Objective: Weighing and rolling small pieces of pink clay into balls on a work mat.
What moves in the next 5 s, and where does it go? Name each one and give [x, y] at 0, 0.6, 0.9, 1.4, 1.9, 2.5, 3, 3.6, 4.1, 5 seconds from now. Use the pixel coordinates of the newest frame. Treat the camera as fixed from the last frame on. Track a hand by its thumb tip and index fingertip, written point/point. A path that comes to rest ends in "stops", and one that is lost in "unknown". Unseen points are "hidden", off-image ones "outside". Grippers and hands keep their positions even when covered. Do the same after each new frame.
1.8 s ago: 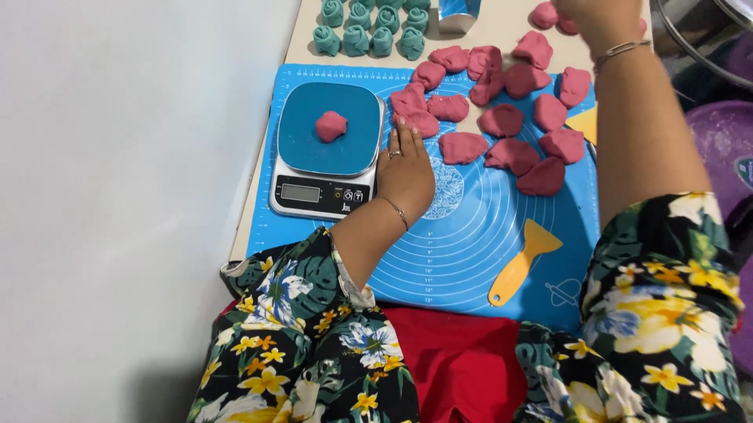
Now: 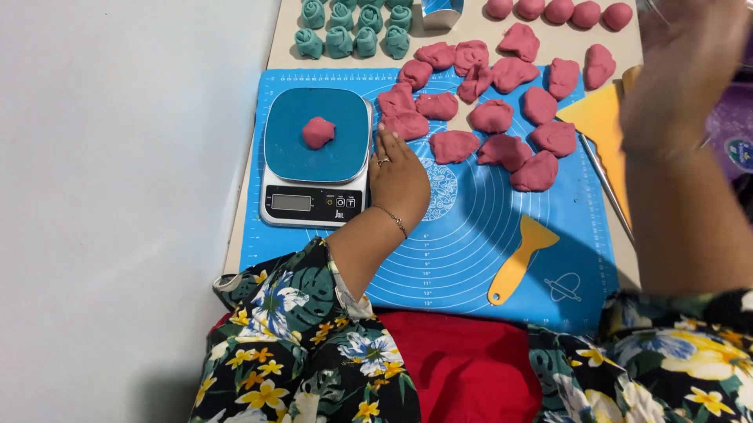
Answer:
left hand: [401, 175]/[396, 135] [421, 169]/[427, 138] [436, 170]/[445, 155] [431, 162]/[440, 140] [442, 157]/[439, 129] [446, 158]/[438, 136] [446, 160]/[440, 133] [443, 162]/[439, 132] [444, 127]/[460, 101] [434, 119]/[433, 113]
right hand: [639, 5]/outside [444, 161]/[438, 138] [450, 160]/[441, 137] [447, 166]/[441, 139] [448, 167]/[440, 140] [446, 169]/[439, 139] [446, 169]/[440, 137] [446, 173]/[440, 139] [472, 148]/[475, 119] [466, 161]/[464, 130]

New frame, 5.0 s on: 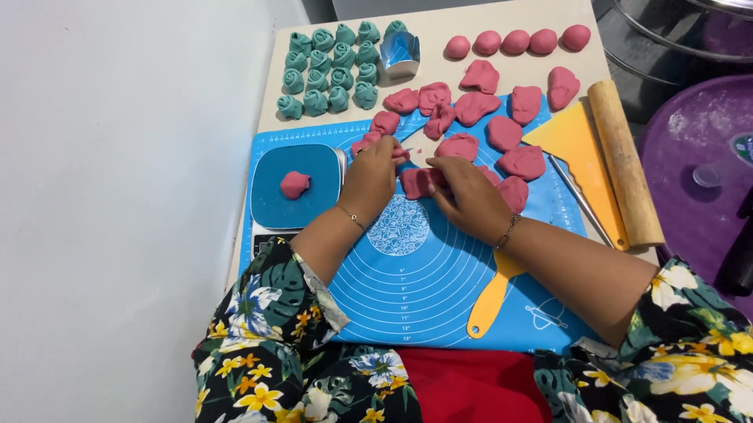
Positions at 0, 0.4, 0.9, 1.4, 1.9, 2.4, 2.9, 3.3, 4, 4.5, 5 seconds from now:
pink clay piece: [399, 153] [408, 154] [417, 147] [432, 124] [425, 200] [433, 196] [424, 183] [425, 189] [403, 193] [404, 201] [403, 199]
left hand: [400, 157]/[397, 152] [391, 155]/[389, 147] [413, 146]/[402, 145] [418, 119]/[412, 110] [419, 194]/[417, 186] [426, 194]/[420, 194] [425, 194]/[410, 152] [434, 208]/[424, 163] [412, 189]/[414, 185] [425, 193]/[413, 210] [421, 202]/[410, 194]
right hand: [432, 192]/[425, 164] [430, 190]/[425, 163] [432, 192]/[425, 163] [455, 168]/[451, 139] [423, 214]/[413, 178] [442, 201]/[431, 197] [427, 206]/[422, 161] [429, 212]/[429, 193] [430, 205]/[420, 195] [432, 197]/[424, 191] [430, 197]/[417, 188]

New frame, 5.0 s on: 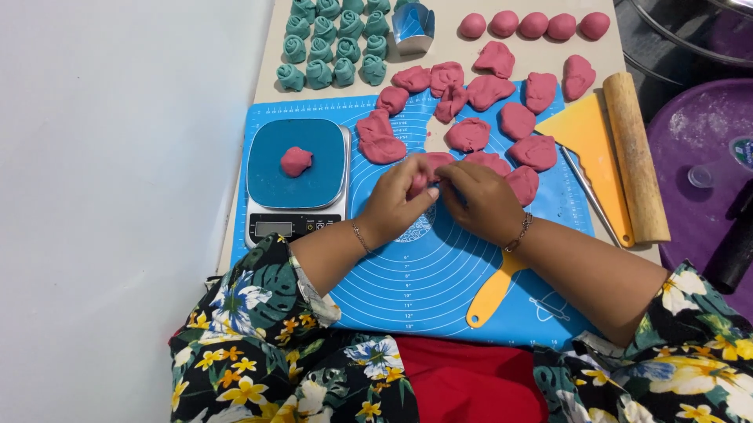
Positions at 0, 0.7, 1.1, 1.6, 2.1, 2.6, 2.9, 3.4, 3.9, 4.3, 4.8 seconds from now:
pink clay piece: [418, 183] [419, 193] [418, 190] [423, 204] [430, 171] [430, 180] [447, 173] [445, 181] stops
blue and silver foil cup: [413, 28] [413, 28] [413, 28] [413, 28] [413, 28] [413, 28] [413, 28] [416, 25] [427, 27] [429, 26] [435, 26]
left hand: [436, 187]/[425, 178] [450, 192]/[426, 191] [443, 188]/[441, 176] [458, 208]/[432, 210] [440, 181]/[437, 167] [442, 184]/[441, 171] [434, 152]/[431, 138] [452, 71]/[438, 37] [448, 73]/[439, 68] [454, 80]/[442, 67] [458, 76]/[446, 62]
right hand: [443, 182]/[431, 172] [452, 177]/[445, 152] [449, 179]/[442, 153] [452, 180]/[440, 161] [449, 181]/[437, 167] [421, 213]/[428, 157] [434, 185]/[440, 141] [432, 196]/[434, 161] [430, 199]/[431, 163] [428, 199]/[429, 165] [429, 200]/[429, 169]

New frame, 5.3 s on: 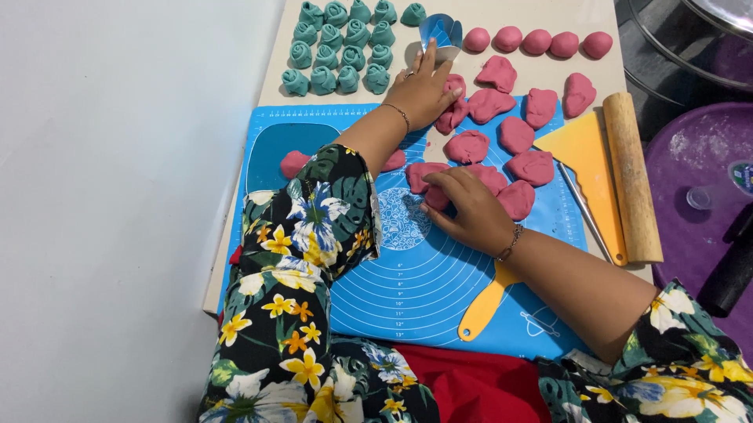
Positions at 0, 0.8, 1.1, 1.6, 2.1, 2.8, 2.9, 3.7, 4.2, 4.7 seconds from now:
pink clay piece: [437, 196] [440, 189] [455, 185] [443, 189] [441, 192] [440, 193] [440, 193] [450, 190] [457, 188] [443, 189]
left hand: [460, 89]/[452, 67] [431, 208]/[422, 170] [457, 139]/[440, 106] [457, 56]/[436, 37] [455, 61]/[433, 44] [456, 65]/[428, 42] [456, 66]/[430, 39] [462, 248]/[466, 242] [423, 212]/[437, 225] [420, 200]/[442, 199]
right hand: [423, 209]/[425, 180] [435, 197]/[427, 174] [445, 189]/[437, 167] [444, 199]/[431, 177] [438, 204]/[429, 180] [434, 203]/[426, 183] [434, 202]/[426, 183] [446, 191]/[424, 180] [453, 185]/[443, 173] [440, 201]/[438, 168]

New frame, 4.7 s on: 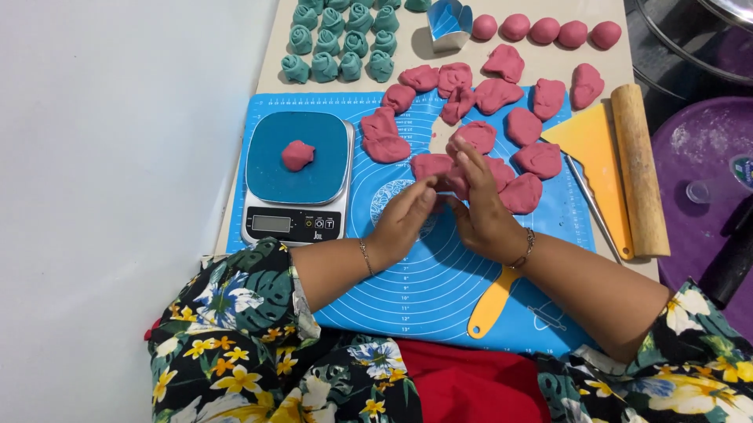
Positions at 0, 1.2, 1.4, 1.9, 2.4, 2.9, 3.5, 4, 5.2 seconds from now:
pink clay piece: [456, 181] [448, 222] [446, 219] [463, 210] [449, 193] [435, 187] [431, 213] [441, 194] [465, 174]
left hand: [434, 192]/[454, 191] [454, 203]/[435, 234] [452, 199]/[435, 231] [448, 201]/[433, 215] [451, 214]/[448, 168] [439, 201]/[439, 160] [452, 217]/[430, 230] [414, 176]/[444, 216] [421, 182]/[444, 205]
right hand: [452, 193]/[453, 159] [429, 218]/[435, 183] [424, 235]/[434, 187] [443, 209]/[450, 198] [429, 212]/[446, 174] [423, 221]/[433, 154] [419, 261]/[421, 176] [444, 191]/[442, 168] [457, 178]/[452, 160]

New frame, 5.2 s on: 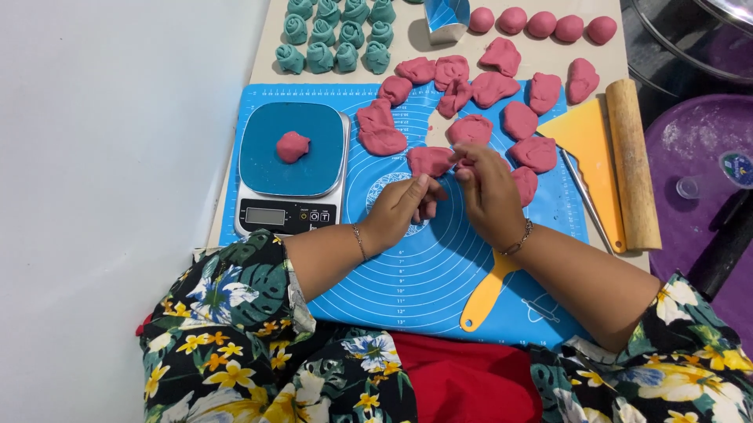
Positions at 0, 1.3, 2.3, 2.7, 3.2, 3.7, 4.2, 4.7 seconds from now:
pink clay piece: [465, 168] [469, 164] [441, 182] [430, 180] [428, 191] [447, 206] [460, 236] [475, 269]
left hand: [420, 176]/[443, 200] [423, 179]/[442, 207] [445, 192]/[439, 149] [436, 191]/[436, 161] [431, 186]/[434, 195] [447, 191]/[443, 211] [483, 256]/[465, 278] [471, 279]/[488, 262]
right hand: [457, 172]/[452, 153] [439, 175]/[462, 146] [433, 207]/[437, 148] [426, 197]/[435, 150] [427, 236]/[442, 172] [431, 229]/[476, 175] [466, 269]/[487, 253] [499, 305]/[529, 243]

